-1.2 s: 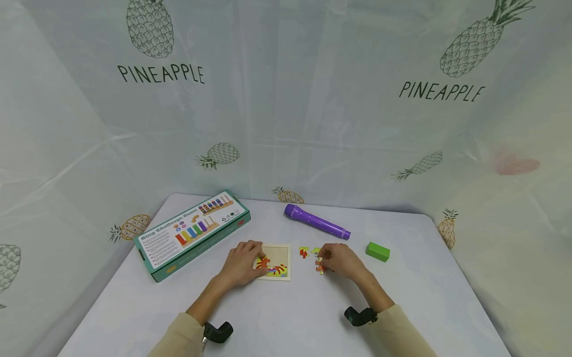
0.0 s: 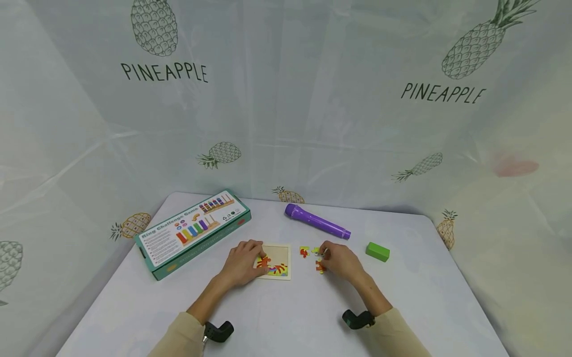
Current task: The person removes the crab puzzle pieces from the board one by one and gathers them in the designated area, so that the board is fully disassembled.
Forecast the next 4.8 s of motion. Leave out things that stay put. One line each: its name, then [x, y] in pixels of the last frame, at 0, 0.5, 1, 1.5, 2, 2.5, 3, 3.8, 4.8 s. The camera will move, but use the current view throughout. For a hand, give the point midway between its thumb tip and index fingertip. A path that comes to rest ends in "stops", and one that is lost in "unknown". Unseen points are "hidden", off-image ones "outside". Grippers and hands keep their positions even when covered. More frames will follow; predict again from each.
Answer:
yellow and orange puzzle piece: [264, 262] [264, 262] [264, 262] [264, 262] [264, 260] [262, 260] [262, 258] [303, 266] [305, 265]
right hand: [323, 262] [314, 259] [281, 262] [266, 265] [266, 263] [264, 262] [265, 259] [308, 266] [309, 266]

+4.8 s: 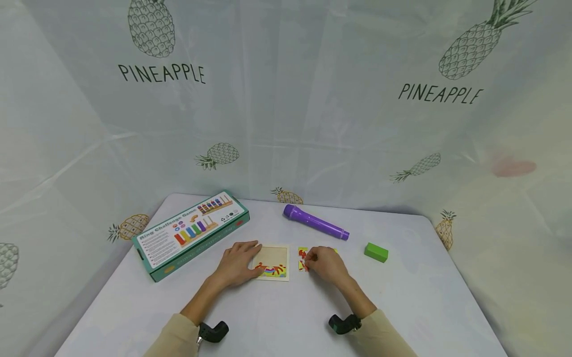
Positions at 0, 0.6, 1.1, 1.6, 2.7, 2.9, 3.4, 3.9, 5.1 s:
yellow crab legs corner puzzle piece: [280, 270] [280, 270] [280, 270] [280, 271] [280, 270] [281, 269] [311, 269] [338, 281] [338, 283]
right hand: [308, 267] [307, 266] [291, 268] [282, 273] [280, 270] [280, 269] [314, 267] [340, 280] [341, 280]

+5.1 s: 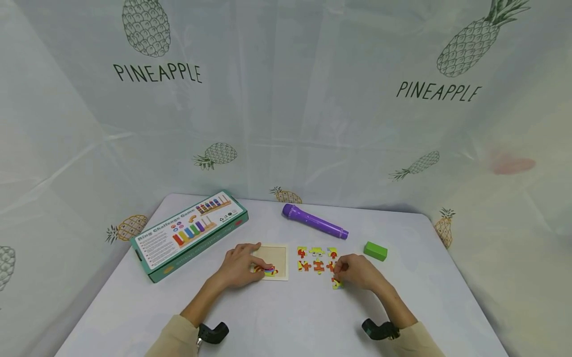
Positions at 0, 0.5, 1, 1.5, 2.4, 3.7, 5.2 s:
purple striped puzzle piece: [270, 272] [270, 272] [270, 272] [268, 271] [268, 271] [316, 282] hidden
right hand: [340, 279] [315, 270] [276, 274] [271, 273] [270, 272] [321, 282] [294, 277]

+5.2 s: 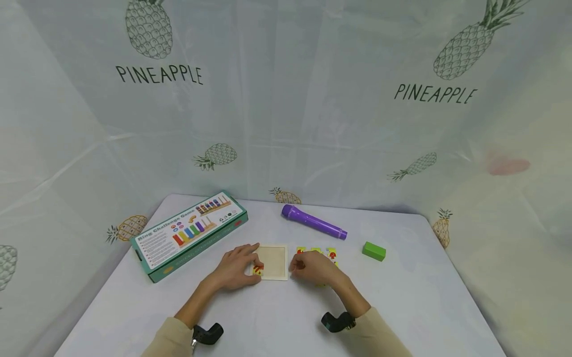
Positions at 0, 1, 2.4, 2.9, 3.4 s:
yellow crab legs corner puzzle piece: [257, 270] [258, 269] [298, 283] [302, 281] [303, 281]
right hand: [293, 277] [262, 274] [300, 282] [304, 280] [304, 279]

